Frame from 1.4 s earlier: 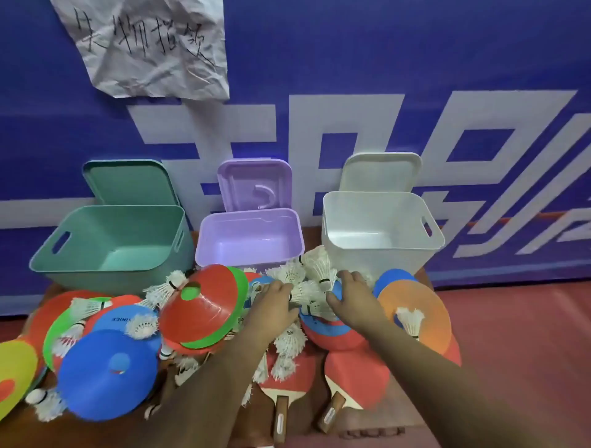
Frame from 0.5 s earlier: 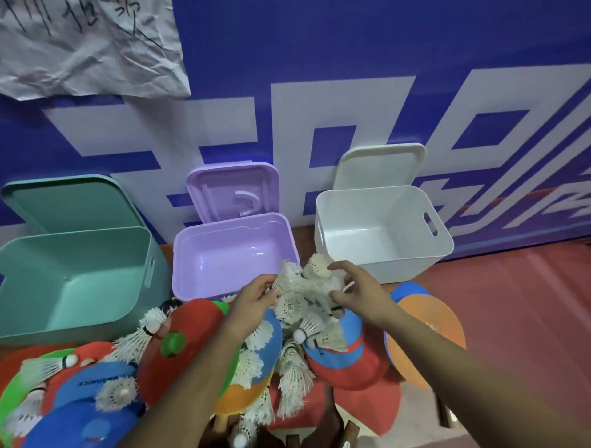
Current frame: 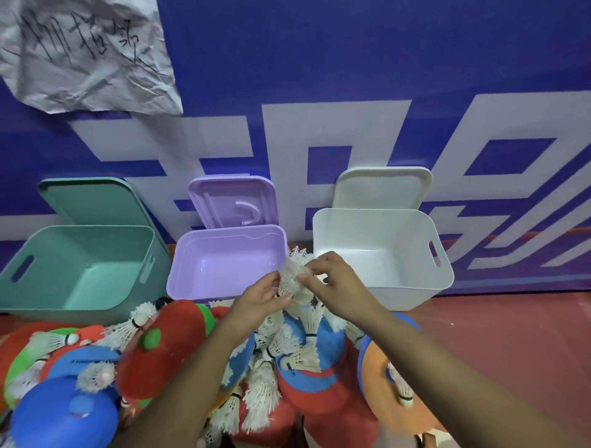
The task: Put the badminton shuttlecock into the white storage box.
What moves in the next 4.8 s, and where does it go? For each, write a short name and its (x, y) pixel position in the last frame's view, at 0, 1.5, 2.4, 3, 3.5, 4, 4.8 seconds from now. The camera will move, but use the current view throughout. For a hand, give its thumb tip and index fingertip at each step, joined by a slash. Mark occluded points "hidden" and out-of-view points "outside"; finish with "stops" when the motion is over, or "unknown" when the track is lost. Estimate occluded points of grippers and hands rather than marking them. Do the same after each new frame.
stack of white shuttlecocks: (294, 280) (278, 256) (373, 277) hidden hidden hidden hidden
white shuttlecock: (299, 272) (281, 248) hidden hidden hidden hidden hidden
white shuttlecock: hidden (308, 232) (383, 277) hidden hidden hidden hidden
white shuttlecock: (401, 384) (401, 384) (401, 384) (400, 372) (320, 353) (217, 346) (296, 325)
stack of white shuttlecocks: hidden hidden hidden hidden hidden (274, 342) (306, 322)
left hand: (290, 298)/(292, 276) (279, 276)/(272, 258) (357, 270)/(356, 255) (361, 351)/(363, 345) (326, 373)/(325, 355) (214, 365)/(213, 353) (287, 342)/(290, 319)
right hand: (299, 275)/(300, 280) (324, 235)/(321, 234) (397, 264)/(399, 262) (403, 383)/(400, 362) (339, 356)/(342, 359) (280, 338)/(285, 328) (303, 334)/(312, 331)

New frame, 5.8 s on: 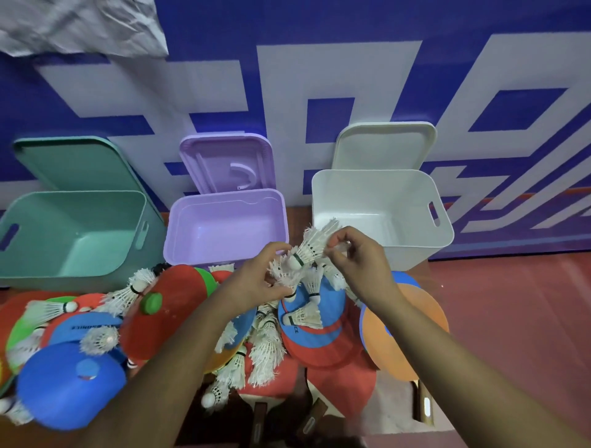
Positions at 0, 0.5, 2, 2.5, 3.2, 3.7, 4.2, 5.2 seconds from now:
white shuttlecock: (307, 251) (300, 271) (280, 253) (360, 211) (357, 233) hidden hidden hidden
stack of white shuttlecocks: (308, 249) (303, 267) (289, 243) (367, 211) (350, 230) stops
white shuttlecock: (313, 282) (313, 282) (313, 282) (313, 282) (313, 282) (313, 282) (310, 279) (269, 259)
stack of white shuttlecocks: hidden hidden hidden hidden hidden (295, 268) (293, 274) (265, 268)
left hand: (293, 289)/(292, 248) (297, 297)/(286, 268) (268, 280)/(268, 248) (346, 224)/(342, 200) (344, 220)/(343, 211) (283, 283)/(288, 259) (286, 283)/(284, 264) (267, 288)/(263, 268)
right hand: (329, 251)/(331, 251) (320, 267)/(320, 251) (332, 220)/(339, 227) (399, 203)/(401, 198) (379, 220)/(375, 218) (323, 271)/(325, 262) (322, 276)/(321, 273) (325, 273)/(337, 289)

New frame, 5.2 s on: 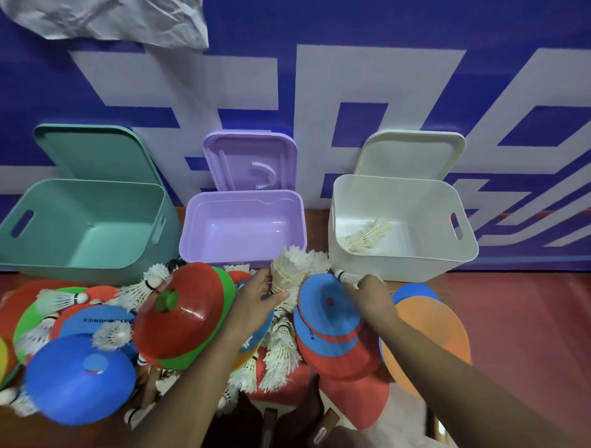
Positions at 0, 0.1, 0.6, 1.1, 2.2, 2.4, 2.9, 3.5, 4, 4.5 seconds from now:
stack of white shuttlecocks: (287, 272) (285, 272) (281, 275) (281, 317) (231, 312) (233, 305) (273, 272) (387, 227) (372, 239) (372, 239)
white shuttlecock: (349, 279) (348, 277) (330, 258) (289, 308) (230, 298) (233, 290) hidden hidden hidden hidden
left hand: (289, 292)/(285, 271) (285, 294)/(283, 274) (282, 296)/(280, 277) (290, 340)/(281, 306) (240, 340)/(227, 312) (241, 335)/(230, 306) (273, 306)/(265, 279) (379, 241)/(372, 218) (362, 231)/(359, 220) (202, 306)/(199, 300)
right hand: (346, 281)/(358, 298) (348, 282)/(349, 289) (350, 260)/(351, 266) (292, 301)/(292, 304) (287, 309)/(285, 313) (289, 295)/(290, 296) (306, 245)/(307, 248) (422, 224)/(419, 219) (400, 232)/(395, 224) (286, 282)/(283, 275)

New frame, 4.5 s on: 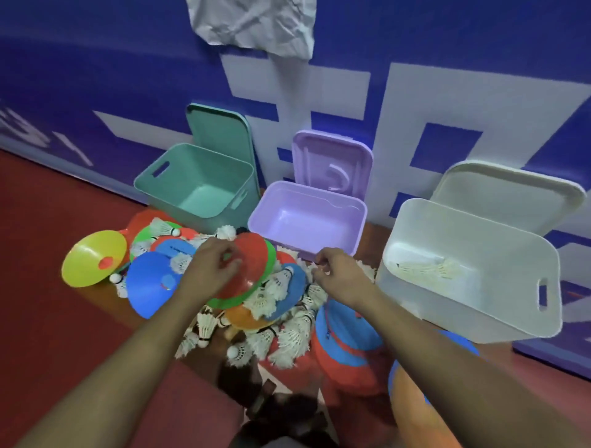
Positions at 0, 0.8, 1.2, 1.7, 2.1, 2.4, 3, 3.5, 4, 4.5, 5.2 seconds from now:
green disc cone: (259, 275) (255, 286) (245, 289) (262, 273) stops
stack of white shuttlecocks: hidden hidden (290, 257) (261, 277) (250, 302) (252, 306) (276, 313) (242, 311) (236, 311) (233, 324) (237, 317)
white shuttlecock: hidden hidden hidden (286, 331) (290, 333) (309, 324) (274, 313) (237, 310) hidden hidden hidden
white shuttlecock: hidden hidden hidden hidden hidden hidden hidden (289, 332) (286, 328) (234, 321) (237, 315)
left hand: (241, 261)/(242, 256) (229, 268)/(232, 256) (246, 257)/(247, 243) (249, 281)/(255, 271) (238, 305)/(244, 293) (246, 317)/(253, 304) (265, 340)/(272, 308) (228, 338)/(236, 307) (215, 334)/(226, 307) (217, 345)/(235, 315) (212, 340)/(226, 314)
right hand: (316, 272)/(317, 265) (280, 286)/(277, 265) (299, 257)/(296, 248) (296, 308)/(300, 304) (304, 327)/(309, 323) (328, 313)/(327, 321) (282, 303)/(283, 295) (295, 336)/(299, 326) (307, 326)/(302, 335) (237, 319)/(241, 312) (288, 358)/(293, 360)

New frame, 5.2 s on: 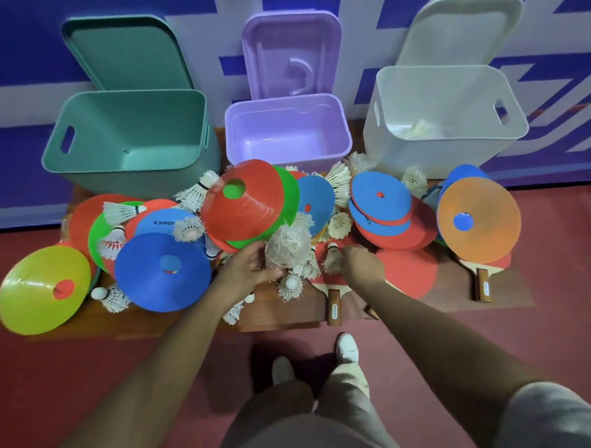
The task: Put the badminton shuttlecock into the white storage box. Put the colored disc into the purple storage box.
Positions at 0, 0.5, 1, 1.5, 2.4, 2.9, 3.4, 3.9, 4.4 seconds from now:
red disc cone: (242, 200) (242, 200) (242, 200) (242, 200) (242, 200) (242, 200) (245, 188) (257, 150) (255, 126)
green disc cone: (282, 208) (282, 208) (282, 208) (282, 208) (282, 208) (282, 208) (273, 216) (275, 191) (289, 116)
stack of white shuttlecocks: (288, 246) (317, 210) (371, 160) (459, 97) (410, 128) stops
white shuttlecock: (332, 258) (383, 193) (405, 144) (491, 86) hidden hidden hidden hidden hidden
left hand: (281, 276)/(277, 248) (308, 246)/(308, 215) (355, 190)/(355, 155) (448, 107)/(442, 85) (380, 128)/(384, 116) (275, 189)/(258, 168) (260, 197)/(232, 167) (246, 159)/(223, 145) (241, 97)/(253, 112)
right hand: (344, 260)/(346, 260) (408, 189)/(404, 196) (422, 132)/(426, 130) (492, 90)/(503, 79) (444, 112)/(433, 98) (340, 184)/(335, 174) (271, 173)/(284, 171) (266, 137)/(271, 130) (283, 144)/(275, 146)

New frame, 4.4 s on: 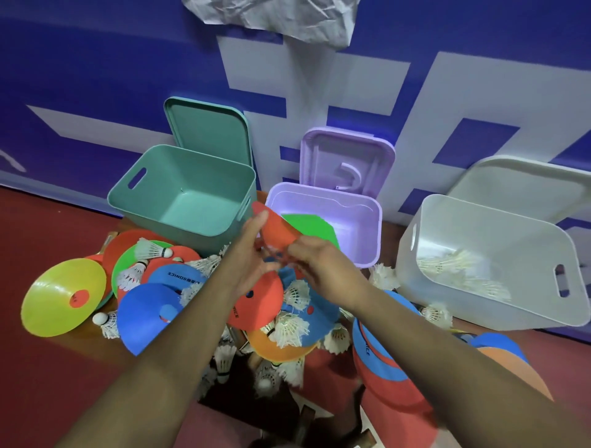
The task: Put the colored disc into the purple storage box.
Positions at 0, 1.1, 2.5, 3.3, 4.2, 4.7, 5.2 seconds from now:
green disc cone: (309, 235) (323, 236) (325, 231) stops
flat red disc: (254, 297) (254, 297) (254, 297) (251, 294) (259, 260) (295, 261) (328, 273)
flat blue disc: (311, 311) (311, 311) (311, 311) (311, 311) (315, 305) (348, 254) (349, 283)
left hand: (267, 211)/(280, 218) (251, 220)/(254, 223) (294, 228)/(296, 228) (238, 293)/(242, 259) (245, 253)/(247, 242) (279, 246)/(284, 241) (326, 273)/(329, 263)
right hand: (292, 263)/(284, 261) (314, 248)/(315, 224) (346, 236)/(355, 229) (270, 283)/(281, 274) (333, 292)/(339, 295) (377, 248)/(382, 260) (395, 320)/(407, 315)

